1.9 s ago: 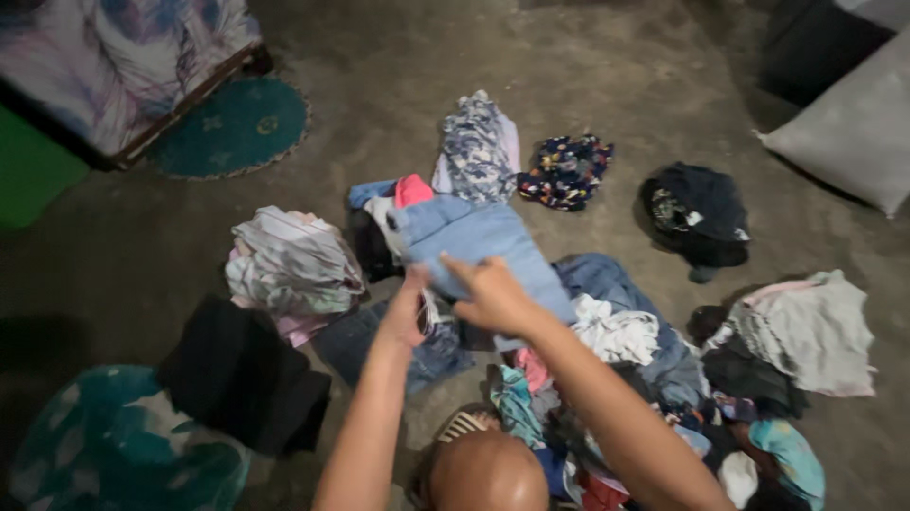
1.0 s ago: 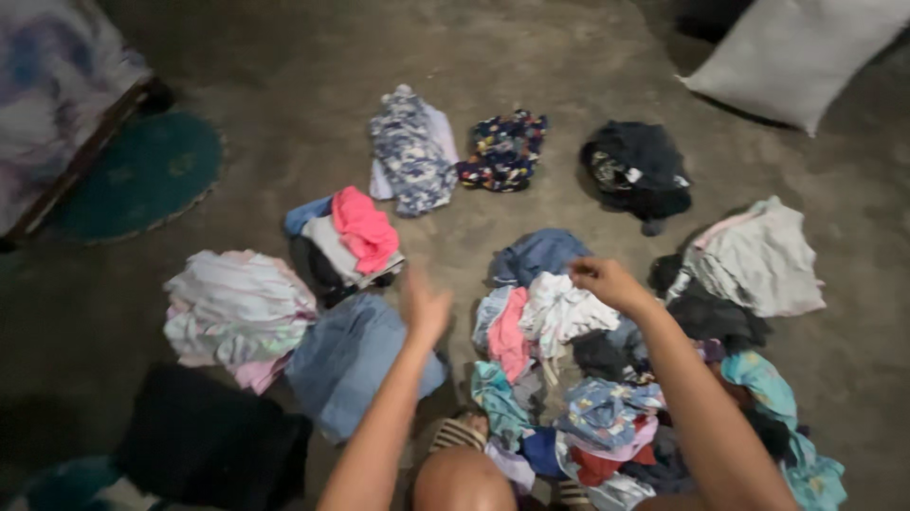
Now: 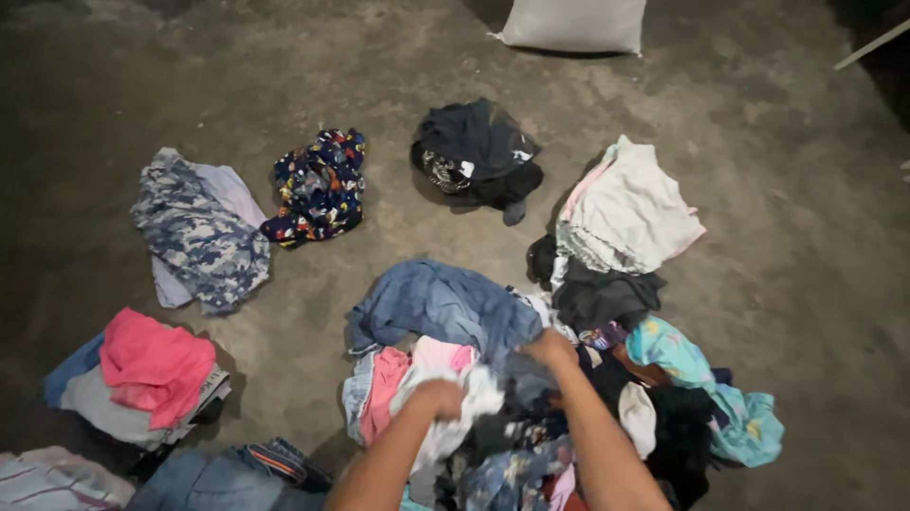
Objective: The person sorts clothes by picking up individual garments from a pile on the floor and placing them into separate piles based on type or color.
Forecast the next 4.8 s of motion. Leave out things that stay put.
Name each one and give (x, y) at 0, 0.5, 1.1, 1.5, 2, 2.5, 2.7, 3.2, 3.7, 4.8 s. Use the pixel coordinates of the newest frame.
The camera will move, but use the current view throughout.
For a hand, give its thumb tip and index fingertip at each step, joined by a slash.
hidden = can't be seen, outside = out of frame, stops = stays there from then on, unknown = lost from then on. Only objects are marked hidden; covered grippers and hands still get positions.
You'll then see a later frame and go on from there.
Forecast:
darker blue jeans: (441, 309) (599, 436) hidden outside hidden outside outside outside outside hidden
white printed garment: (452, 405) (452, 482) stops
left hand: (452, 414)/(452, 406) (482, 408)/(462, 342) (425, 402)/(436, 357) (297, 371)/(305, 358) (418, 419)/(370, 364) (476, 403)/(463, 414) (468, 407)/(447, 410) (390, 409)/(408, 373) (368, 397)/(391, 387) (531, 387)/(529, 341)
right hand: (516, 348)/(541, 341) (587, 249)/(567, 261) (548, 431)/(536, 302) (638, 373)/(627, 332) (552, 378)/(567, 358) (539, 387)/(531, 358) (549, 381)/(541, 317) (584, 409)/(591, 386) (704, 326)/(714, 319) (689, 394)/(700, 312)

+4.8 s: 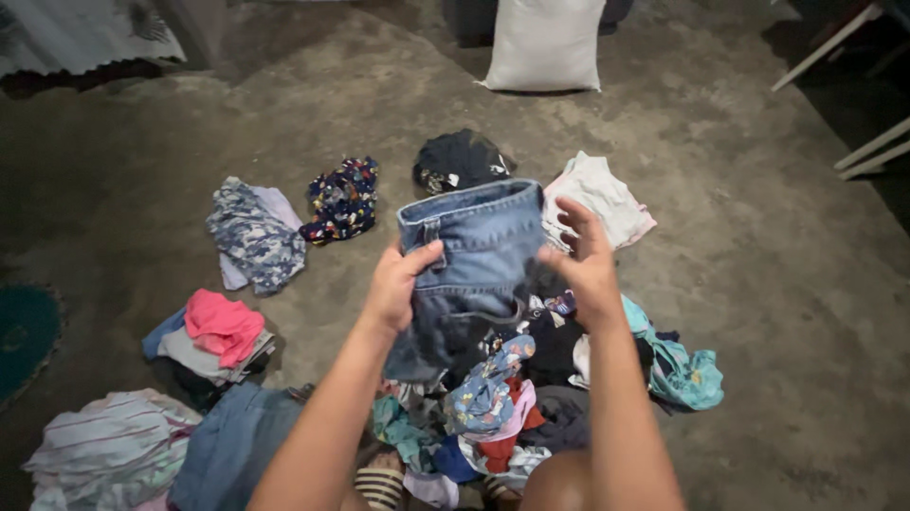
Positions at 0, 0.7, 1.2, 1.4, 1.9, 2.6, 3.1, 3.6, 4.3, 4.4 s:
darker blue jeans: (469, 270) (372, 104) (315, 134) (343, 132) (361, 225) (365, 283) (349, 295) (376, 255) (278, 316) (244, 301)
left hand: (438, 245)/(442, 228) (377, 223)/(342, 179) (159, 106)/(167, 59) (327, 236)/(260, 184) (288, 239)/(300, 232) (303, 258)/(306, 252) (273, 232)/(292, 231) (319, 231)/(339, 219) (304, 452)/(308, 445) (332, 441)/(340, 445)
right hand: (541, 258)/(551, 215) (392, 105)/(400, 66) outside outside (390, 150)/(387, 152) (372, 236)/(370, 224) (349, 210)/(341, 183) (387, 205)/(416, 161) (222, 251)/(225, 240) (185, 251)/(197, 228)

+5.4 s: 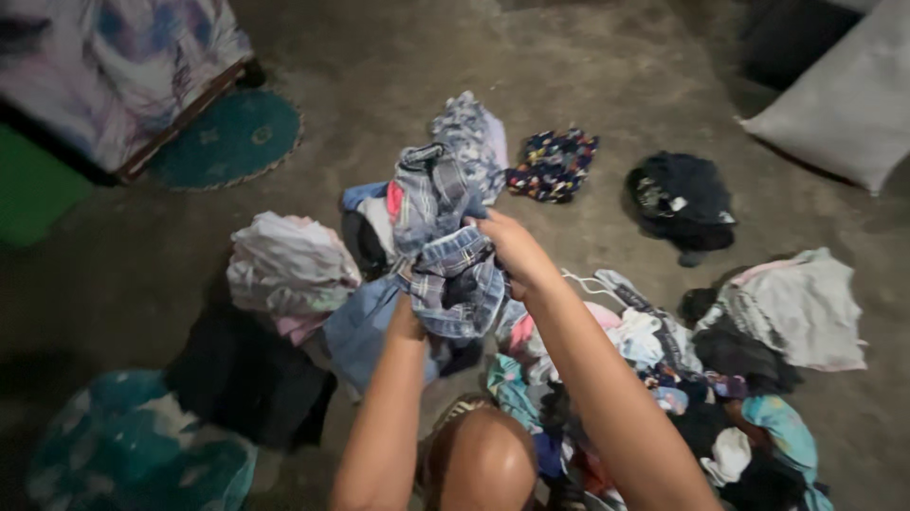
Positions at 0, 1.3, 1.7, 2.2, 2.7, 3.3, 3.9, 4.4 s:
darker blue jeans: (448, 248) (368, 337) (390, 312) stops
turquoise patterned garment: (785, 443) (785, 443) (828, 464) (838, 479) stops
charcoal gray garment: (742, 362) (742, 362) (742, 362) (768, 363) (750, 369) (700, 350) stops
purple and gray clothes bunch: hidden outside outside outside outside outside (664, 484) (665, 351)
light gray garment: hidden outside outside outside outside outside (590, 506) (589, 401)
blue floral garment: (606, 419) (606, 419) (606, 419) (615, 409) (607, 364) (566, 325) (565, 333) hidden
left hand: (444, 217)/(427, 193) (443, 319)/(412, 287) (595, 406)/(623, 357) (630, 448)/(634, 437) (599, 392)/(612, 388) (581, 377)/(600, 354) (612, 464)/(645, 473) (596, 352)/(613, 347)
right hand: (474, 224)/(457, 217) (642, 363)/(645, 348) (770, 431)/(806, 434) (720, 372)/(761, 333) (735, 387)/(733, 372) (743, 479)/(776, 477) (646, 494)/(653, 480) (644, 381)/(656, 354)

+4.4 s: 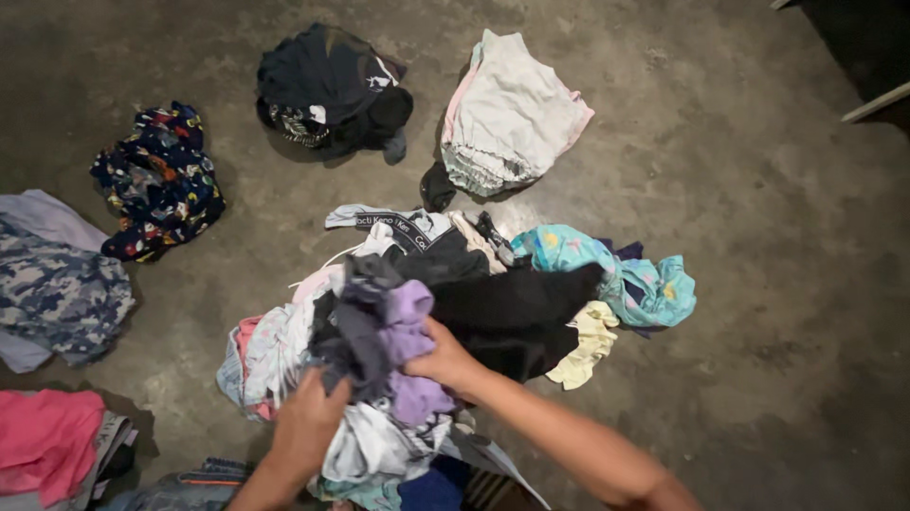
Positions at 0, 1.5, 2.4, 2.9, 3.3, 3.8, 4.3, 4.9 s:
turquoise patterned garment: (604, 274) (604, 274) (604, 274) (604, 274) (604, 274) (560, 261) (555, 226) (439, 376)
purple and gray clothes bunch: (384, 341) (343, 336) (303, 353) hidden hidden hidden hidden hidden
light gray garment: (381, 443) (427, 402) (359, 369) (398, 363) (307, 306) (307, 306) (307, 306) hidden
teal and royal blue clothes bunch: (405, 490) (405, 490) (353, 459) (317, 349) (378, 320) (389, 300) (386, 330) hidden
left hand: (340, 399)/(347, 378) (346, 386)/(323, 346) (389, 446)/(355, 433) (357, 394)/(326, 344) (399, 360)/(386, 304) (415, 358)/(397, 296) (392, 341)/(376, 294) (353, 316)/(334, 297)
right hand: (406, 369)/(396, 325) (521, 363)/(521, 338) (395, 337)/(385, 302) (406, 345)/(412, 319) (525, 286)/(533, 278) (555, 276)/(571, 252) (515, 283)/(504, 268) (389, 291)/(383, 287)

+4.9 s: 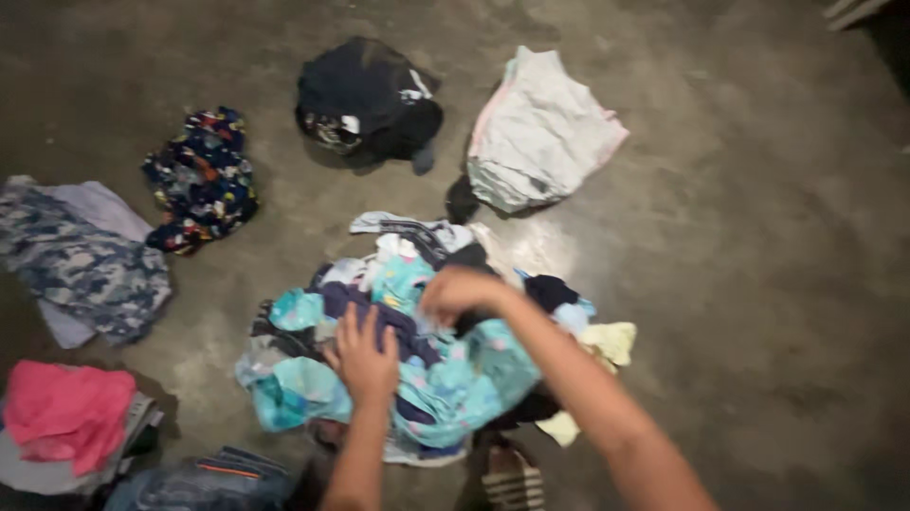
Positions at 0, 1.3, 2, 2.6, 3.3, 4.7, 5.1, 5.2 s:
pale yellow garment: (604, 348) (604, 348) (522, 373) (439, 399) outside (35, 452) outside outside
pale blue printed garment: (572, 318) (572, 318) (597, 332) (379, 315) (331, 358) (331, 358) (331, 358) (342, 364)
charcoal gray garment: (466, 270) (468, 294) (473, 307) (473, 307) hidden hidden hidden hidden
black garment: (533, 405) (533, 405) (558, 363) (528, 379) stops
left hand: (389, 329)/(372, 308) (449, 356)/(413, 322) (451, 372)/(416, 334) (339, 339)/(331, 331) (331, 476)/(320, 417) (125, 444)/(70, 445) (181, 399)/(112, 406) (228, 397)/(187, 379)
right hand: (425, 306)/(419, 302) (489, 323)/(479, 310) (591, 324)/(577, 316) (413, 349)/(430, 298) (357, 445)/(330, 394) (413, 345)/(403, 322) (402, 340)/(400, 298) (397, 322)/(405, 305)

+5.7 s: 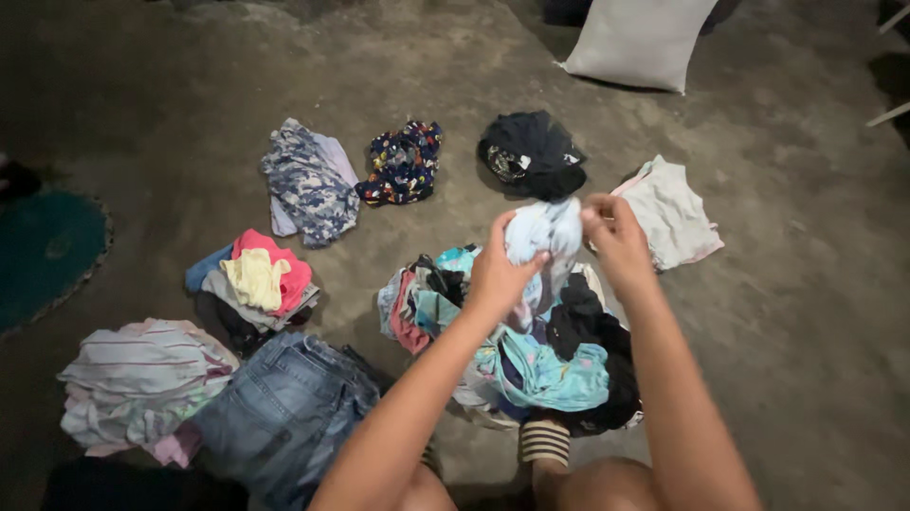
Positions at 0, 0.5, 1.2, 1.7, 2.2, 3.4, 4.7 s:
pale blue printed garment: (543, 248) (534, 279) (532, 258) (531, 299) (516, 260) (561, 288) (513, 280)
left hand: (541, 264)/(518, 217) (489, 256)/(471, 236) (530, 294)/(525, 258) (518, 286)/(531, 279) (457, 282)/(466, 240) (595, 371)/(601, 358) (478, 276)/(478, 220)
right hand: (580, 221)/(576, 215) (565, 219)/(554, 234) (549, 243)/(544, 244) (547, 269)/(537, 267) (566, 278)/(568, 251) (540, 254)/(527, 245) (547, 249)/(540, 249)

